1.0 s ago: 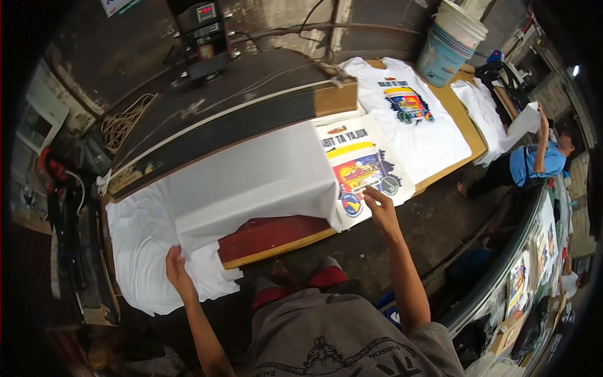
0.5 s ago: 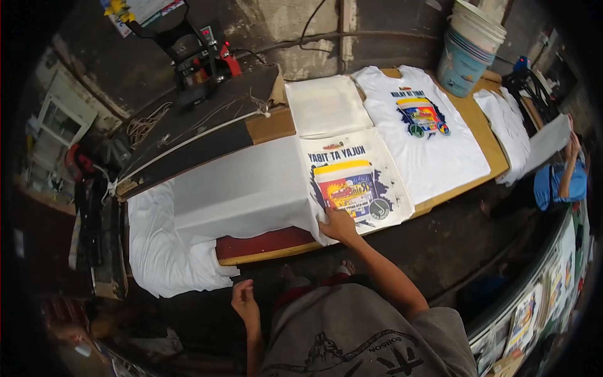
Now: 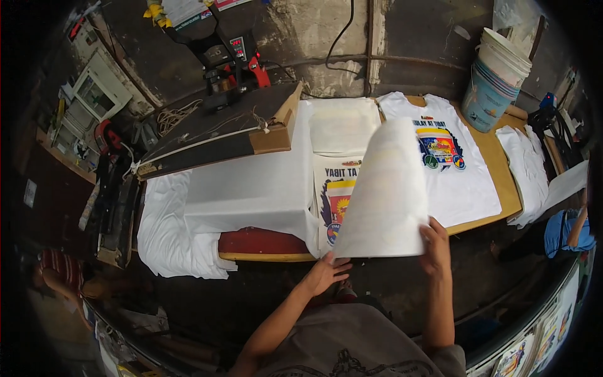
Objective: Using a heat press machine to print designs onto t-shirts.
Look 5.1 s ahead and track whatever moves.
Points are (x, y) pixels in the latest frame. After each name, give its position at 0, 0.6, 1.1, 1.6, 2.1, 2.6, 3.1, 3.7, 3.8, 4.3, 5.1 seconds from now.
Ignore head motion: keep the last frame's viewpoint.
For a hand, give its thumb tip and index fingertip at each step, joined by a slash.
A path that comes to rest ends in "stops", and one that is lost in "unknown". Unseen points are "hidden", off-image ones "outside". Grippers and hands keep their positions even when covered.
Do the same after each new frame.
printed transfer paper sheet: (386, 196) (399, 235) (257, 217) (218, 216) (238, 175) (224, 179) (207, 188) stops
left hand: (335, 258)/(345, 253) (356, 240)/(366, 215) (222, 253)/(215, 231) (199, 245)/(198, 225) (210, 188)/(208, 170) (222, 201)/(220, 181) (246, 229)/(238, 204) (245, 229)/(237, 204) (245, 229)/(238, 204) stops
right hand: (422, 231)/(416, 220) (430, 274)/(432, 258) (334, 252)/(336, 231) (304, 237)/(305, 218) (306, 168)/(309, 152) (295, 180)/(298, 164) (265, 225)/(267, 203) (265, 226)/(268, 204) (265, 226)/(269, 204) (265, 227)/(269, 205) (220, 193)/(209, 165)

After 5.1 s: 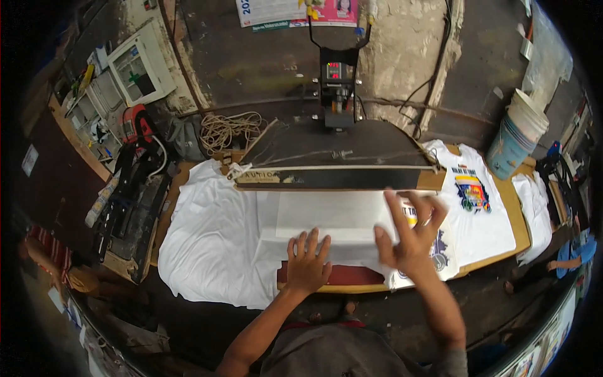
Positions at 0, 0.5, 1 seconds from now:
black heat press upper platen with handle: (337, 155) (337, 160) (339, 170)
left hand: (330, 263)/(329, 237) (331, 261)/(330, 236) (339, 254)/(331, 235)
right hand: (380, 222)/(387, 192) outside outside

